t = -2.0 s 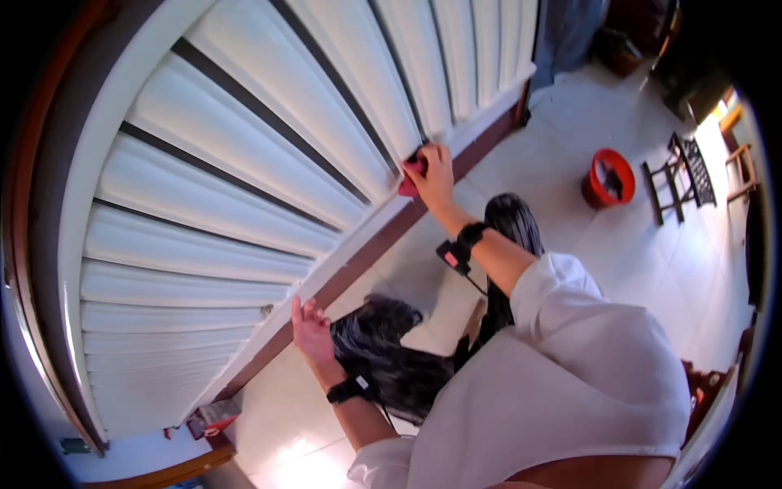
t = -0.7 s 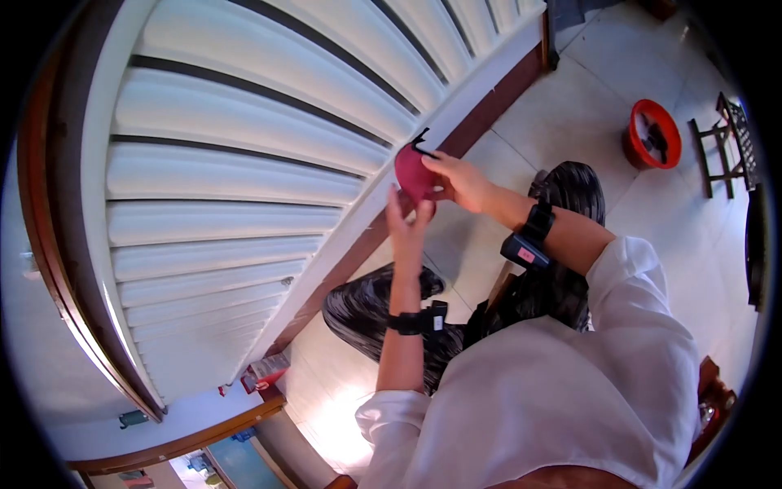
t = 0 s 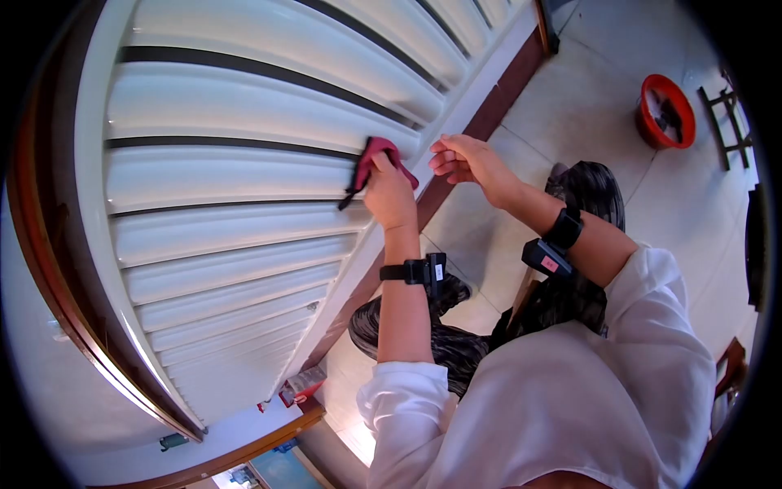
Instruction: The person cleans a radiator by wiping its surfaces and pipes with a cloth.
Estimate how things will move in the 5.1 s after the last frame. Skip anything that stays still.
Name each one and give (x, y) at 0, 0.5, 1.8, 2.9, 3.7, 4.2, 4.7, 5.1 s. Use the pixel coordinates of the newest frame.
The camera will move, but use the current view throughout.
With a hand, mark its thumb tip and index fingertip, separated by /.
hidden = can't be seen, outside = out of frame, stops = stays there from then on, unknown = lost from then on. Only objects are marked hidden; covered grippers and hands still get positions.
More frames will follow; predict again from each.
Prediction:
dark pink cloth with black trim: (380, 164) (351, 151) (352, 154) (389, 144) (402, 133) (376, 135) (418, 135) (426, 158)
left hand: (397, 155)/(378, 161) (369, 134)/(350, 140) (358, 136)/(336, 144) (390, 143)/(383, 139) (401, 138)/(400, 140) (369, 133)/(364, 126) (415, 142)/(415, 136) (410, 150)/(401, 137)
right hand: (445, 136)/(435, 152) (452, 131)/(439, 148) (451, 129)/(438, 148) (466, 117)/(450, 133) (468, 112)/(451, 128) (469, 116)/(453, 134) (459, 115)/(444, 134) (462, 109)/(460, 109)

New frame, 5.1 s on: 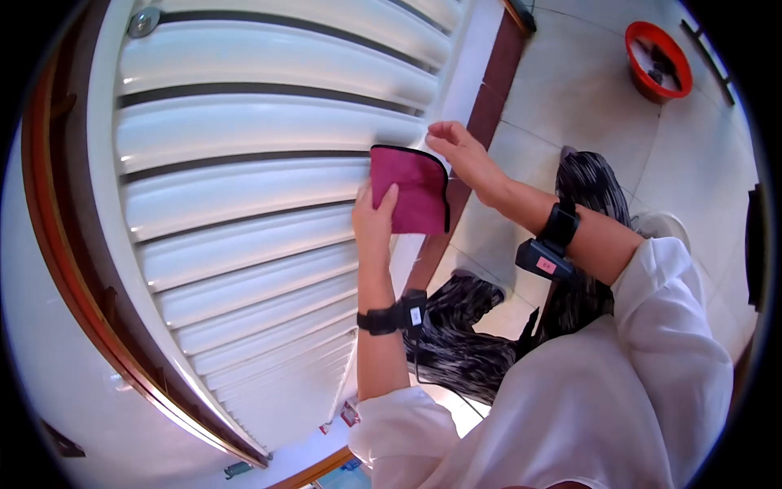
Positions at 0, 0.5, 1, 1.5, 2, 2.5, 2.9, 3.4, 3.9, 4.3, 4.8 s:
dark pink cloth with black trim: (411, 189) (399, 213) (414, 185) (380, 190) (387, 184) (397, 182) (391, 184) (385, 183) (370, 190) (225, 211) (331, 204)
left hand: (393, 187)/(385, 175) (382, 202)/(362, 186) (420, 196)/(403, 174) (385, 197)/(353, 182) (381, 188)/(362, 173) (396, 188)/(380, 175) (390, 191)/(375, 179) (386, 195)/(370, 181) (304, 262)/(271, 247) (337, 385)/(324, 378) (373, 396)/(360, 390)
right hand: (428, 137)/(432, 133) (395, 188)/(400, 188) (431, 166)/(418, 160) (377, 165)/(372, 160) (389, 160)/(381, 153) (399, 163)/(395, 155) (392, 166)/(383, 155) (389, 167)/(381, 155) (372, 194)/(375, 155) (233, 212)/(199, 181) (327, 200)/(312, 165)

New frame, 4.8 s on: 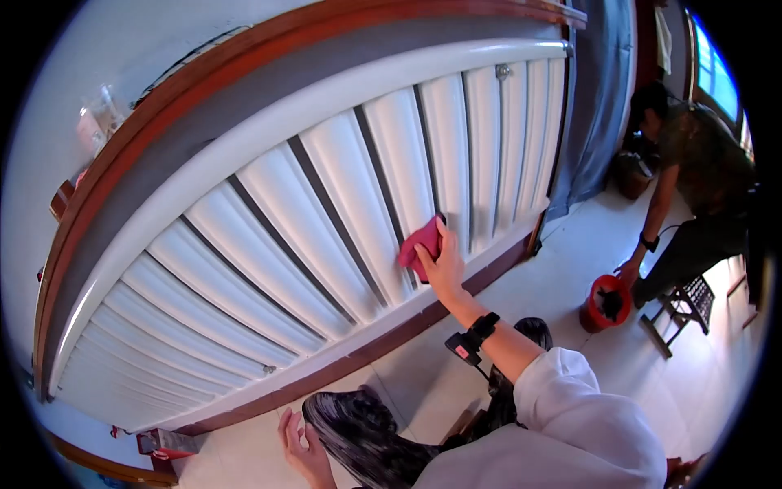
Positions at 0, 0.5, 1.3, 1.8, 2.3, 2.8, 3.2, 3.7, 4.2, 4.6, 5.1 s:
dark pink cloth with black trim: (422, 248) (407, 199) (420, 249) (408, 224) (401, 218) (398, 211) (379, 181) (408, 271) (422, 267) (390, 139) (400, 225)
left hand: (306, 428)/(298, 414) (298, 431)/(290, 419) (292, 408)/(278, 398) (294, 374)/(284, 362) (288, 379)/(280, 368) (291, 379)/(283, 367) (290, 376)/(285, 365) stops
right hand: (420, 245)/(440, 218) (401, 192)/(427, 169) (413, 247)/(436, 228) (400, 224)/(422, 203) (395, 218)/(409, 198) (398, 208)/(405, 190) (384, 187)/(373, 173) (412, 275)/(407, 267) (417, 271)/(428, 244) (375, 132)/(410, 106) (392, 225)/(403, 212)

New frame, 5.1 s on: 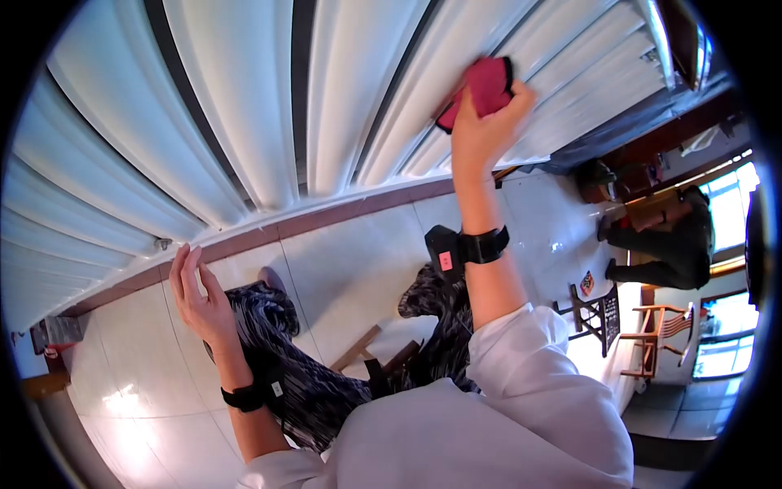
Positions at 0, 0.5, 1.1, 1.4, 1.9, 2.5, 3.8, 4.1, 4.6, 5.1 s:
dark pink cloth with black trim: (480, 90) (422, 156) (431, 241) (413, 282) (396, 273) (587, 97) (430, 132) (407, 176) outside (403, 168)
left hand: (200, 266)/(196, 249) (197, 269)/(195, 254) (214, 269)/(207, 254) (394, 275)/(386, 265) (425, 294)/(422, 288) (192, 337)/(181, 316) (180, 407)/(167, 392) (181, 407)/(168, 394) (183, 396)/(168, 382) (181, 410)/(165, 397)
right hand: (463, 84)/(501, 79) (415, 153)/(440, 148) (449, 233)/(438, 215) (432, 272)/(418, 251) (458, 272)/(422, 249) (585, 128)/(596, 93) (405, 158)/(450, 127) (399, 201)/(425, 177) unknown

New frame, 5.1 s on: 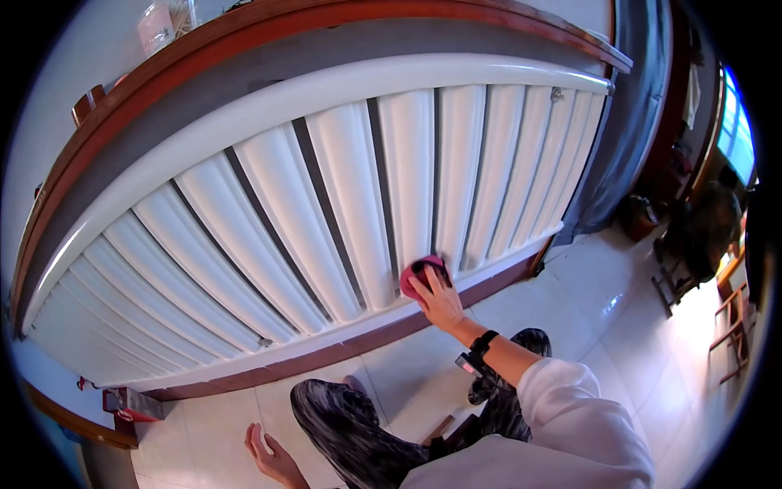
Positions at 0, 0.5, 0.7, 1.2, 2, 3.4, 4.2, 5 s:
dark pink cloth with black trim: (423, 278) (401, 190) (413, 255) (402, 308) (424, 342) (397, 282) (393, 291) (391, 292)
left hand: (266, 439)/(256, 427) (272, 405)/(260, 395) (279, 375)/(265, 365) (357, 362)/(346, 345) (419, 347)/(415, 335) (347, 346)/(340, 335) (342, 351)/(334, 338) (343, 348)/(333, 334)
right hand: (416, 299)/(409, 279) (388, 216)/(383, 188) (414, 274)/(398, 259) (410, 316)/(398, 304) (418, 332)/(419, 323) (394, 270)/(432, 249) (393, 271)/(423, 241) unknown

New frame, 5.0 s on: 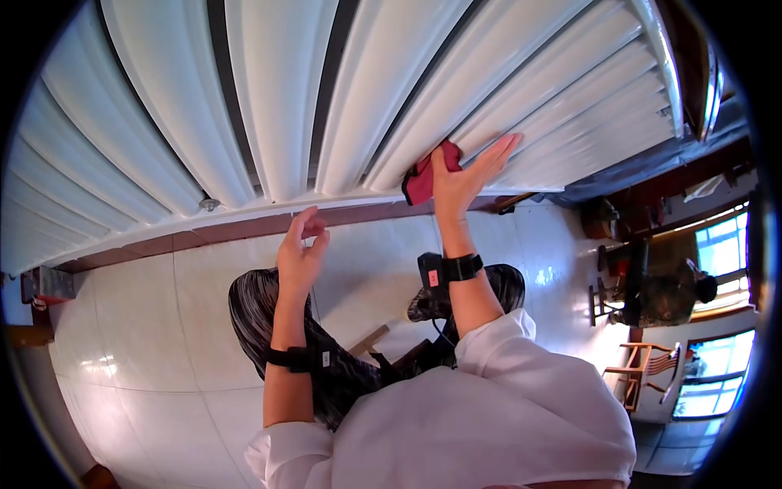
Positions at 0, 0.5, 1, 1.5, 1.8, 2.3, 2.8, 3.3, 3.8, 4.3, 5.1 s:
dark pink cloth with black trim: (423, 180) (422, 181) (431, 172) (421, 179) (415, 183) (415, 222) (443, 263) (436, 282) (451, 269) (460, 250) (460, 72)
left hand: (325, 234)/(314, 210) (328, 235)/(319, 209) (333, 232)/(322, 206) (339, 230)/(325, 202) (342, 227)/(326, 198) (337, 231)/(326, 207) (423, 267)/(417, 260) (415, 253)/(410, 249) (421, 278)/(418, 268) (452, 230)/(438, 220) (445, 92)/(474, 82)

